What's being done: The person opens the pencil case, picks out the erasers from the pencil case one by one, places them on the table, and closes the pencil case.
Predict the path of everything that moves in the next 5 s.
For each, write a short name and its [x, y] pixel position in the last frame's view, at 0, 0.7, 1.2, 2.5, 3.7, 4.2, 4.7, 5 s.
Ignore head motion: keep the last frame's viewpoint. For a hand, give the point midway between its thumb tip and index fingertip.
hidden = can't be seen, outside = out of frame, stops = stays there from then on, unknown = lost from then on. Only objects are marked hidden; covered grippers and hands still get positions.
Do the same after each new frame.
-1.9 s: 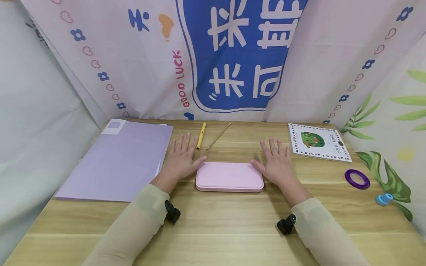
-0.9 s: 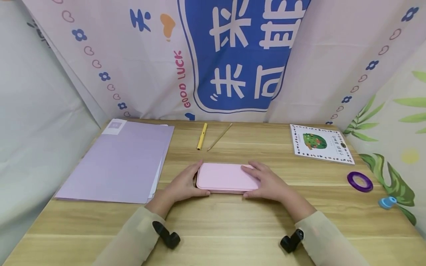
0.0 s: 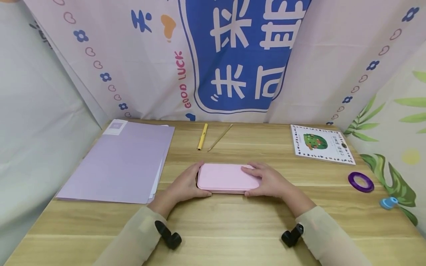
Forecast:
pale green eraser: hidden hidden [252, 177] [252, 176] [288, 172] [287, 175] stops
right hand: [236, 180] [234, 178] [251, 158] [249, 175] [284, 174] [281, 176] [248, 182] [242, 183]

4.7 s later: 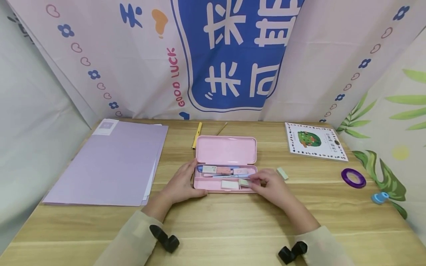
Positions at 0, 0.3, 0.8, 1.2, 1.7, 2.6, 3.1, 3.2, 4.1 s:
pale green eraser: [244, 183] [242, 181] [248, 174] [282, 166] [291, 170] stops
light pink eraser: [240, 171] [240, 171] [240, 171] [240, 171] [240, 171] [240, 171] [237, 169] [237, 169] [296, 165]
right hand: [244, 181] [238, 183] [243, 175] [276, 166] [286, 170] [247, 170] [235, 170] [235, 169] [288, 164]

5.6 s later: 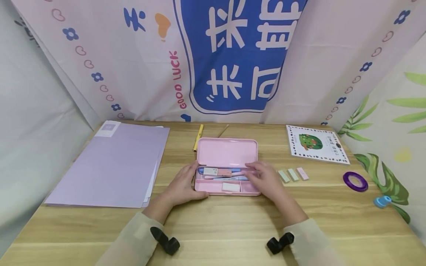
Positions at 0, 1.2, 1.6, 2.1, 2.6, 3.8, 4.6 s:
salmon pink eraser: [224, 172] [268, 163] [309, 168] [312, 173] stops
white printed eraser: [210, 171] [210, 171] [210, 171] [210, 171] [210, 171] [210, 171] [222, 167]
right hand: [240, 169] [263, 163] [302, 165] [307, 172] [311, 172] [211, 172] [220, 168]

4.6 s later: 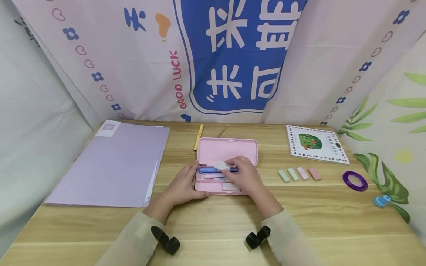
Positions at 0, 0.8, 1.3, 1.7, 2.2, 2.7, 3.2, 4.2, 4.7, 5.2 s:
white printed eraser: [222, 167] [323, 168] [326, 173] stops
large plain white eraser: [230, 187] [230, 187] [230, 187] [230, 187] [230, 187] [230, 187] [228, 187] [233, 178] [270, 176] [300, 187]
right hand: [220, 168] [317, 169] [322, 174] [322, 168] [253, 177] [229, 187] [229, 188] [231, 180] [267, 174] [296, 188]

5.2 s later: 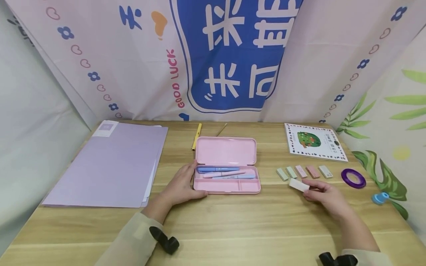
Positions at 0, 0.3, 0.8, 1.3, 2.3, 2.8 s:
pink pencil case: [226, 170] [226, 170] [226, 170] [226, 170] [226, 173] [227, 178]
right hand: [295, 187] [297, 191] [295, 192] [269, 159] [251, 151] [245, 172]

